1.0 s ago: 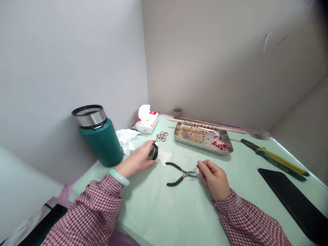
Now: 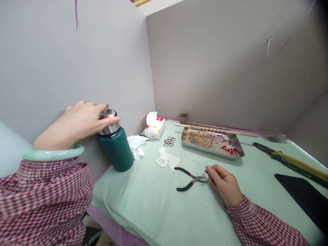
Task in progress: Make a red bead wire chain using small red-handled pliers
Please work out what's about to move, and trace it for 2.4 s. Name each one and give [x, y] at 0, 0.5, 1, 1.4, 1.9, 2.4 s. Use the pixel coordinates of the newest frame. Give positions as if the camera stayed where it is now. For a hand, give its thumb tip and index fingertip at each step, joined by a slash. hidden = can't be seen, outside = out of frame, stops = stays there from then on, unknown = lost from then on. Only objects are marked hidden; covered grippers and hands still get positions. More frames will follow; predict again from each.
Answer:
small crumpled white tissue: [167, 159] [167, 159] [172, 157] [149, 198] [160, 165] [157, 164]
left hand: [120, 118]/[110, 115] [203, 180]/[201, 171] [174, 164]/[176, 164] [145, 199]/[150, 197] [163, 178]/[161, 167] [192, 177]/[194, 174]
right hand: [206, 167]/[211, 179] [210, 167]/[209, 175] stops

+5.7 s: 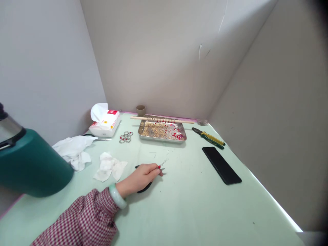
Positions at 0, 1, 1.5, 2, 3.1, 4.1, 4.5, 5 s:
red bead wire chain: [160, 166] [161, 167] [161, 166] [160, 164] [159, 162] stops
left hand: [160, 170]/[162, 177] [160, 170]/[162, 178] [161, 169]/[162, 177] [160, 167]/[161, 176] [158, 162]/[158, 171] [157, 160]/[156, 168] [157, 162]/[156, 170] [158, 160]/[154, 170]

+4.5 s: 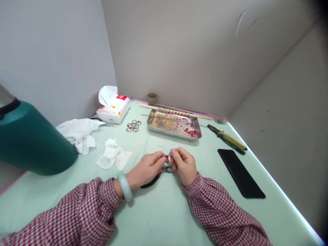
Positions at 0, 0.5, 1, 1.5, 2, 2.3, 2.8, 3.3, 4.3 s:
right hand: [171, 149]/[172, 159] [169, 152]/[170, 157] [169, 151]/[170, 159] [171, 150]/[170, 156] [174, 148]/[171, 154] [175, 148]/[171, 152] [174, 149]/[169, 155] [174, 149]/[169, 153] [170, 153]/[169, 157]

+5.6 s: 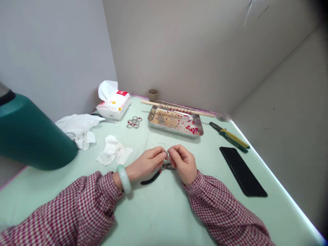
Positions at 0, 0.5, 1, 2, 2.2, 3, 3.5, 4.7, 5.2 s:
small black and red handled pliers: [159, 172] [159, 172] [159, 172] [159, 172] [159, 172] [159, 172] [159, 172] [160, 167] [159, 157]
red bead wire chain: [168, 154] [168, 156] [168, 153] [168, 154] [169, 154] [169, 154] [169, 153] [174, 145] [172, 141]
left hand: [169, 153]/[162, 161] [168, 156]/[164, 163] [167, 152]/[166, 161] [170, 156]/[168, 163] [169, 156]/[167, 162] [168, 155]/[168, 161] [168, 155]/[169, 161] [155, 173]/[160, 168] [161, 155]/[166, 154]
right hand: [170, 149]/[169, 154] [170, 150]/[170, 157] [171, 147]/[172, 155] [171, 148]/[172, 157] [173, 147]/[171, 154] [172, 148]/[171, 154] [172, 147]/[172, 155] [185, 141]/[181, 146] [180, 143]/[178, 142]

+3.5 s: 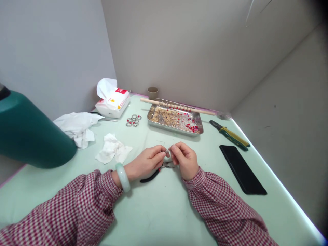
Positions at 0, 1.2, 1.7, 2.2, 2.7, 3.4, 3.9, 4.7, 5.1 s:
small black and red handled pliers: [157, 171] [160, 165] [158, 154] [144, 139] [159, 151] [156, 144] [158, 148] stops
red bead wire chain: [169, 151] [174, 144] [172, 139] [173, 136] [169, 138] [162, 145] [171, 135] [167, 137] [168, 137]
left hand: [168, 153]/[168, 159] [155, 171]/[160, 166] [161, 153]/[166, 152] [148, 133]/[159, 135] [168, 162]/[168, 153] [165, 152]/[167, 147] [163, 156]/[165, 146] [163, 158]/[160, 160] [162, 157]/[163, 159]
right hand: [172, 145]/[172, 154] [184, 139]/[181, 144] [180, 141]/[178, 140] [179, 142]/[178, 139] [175, 142]/[174, 140] [168, 147]/[168, 152] [174, 143]/[174, 147] stops

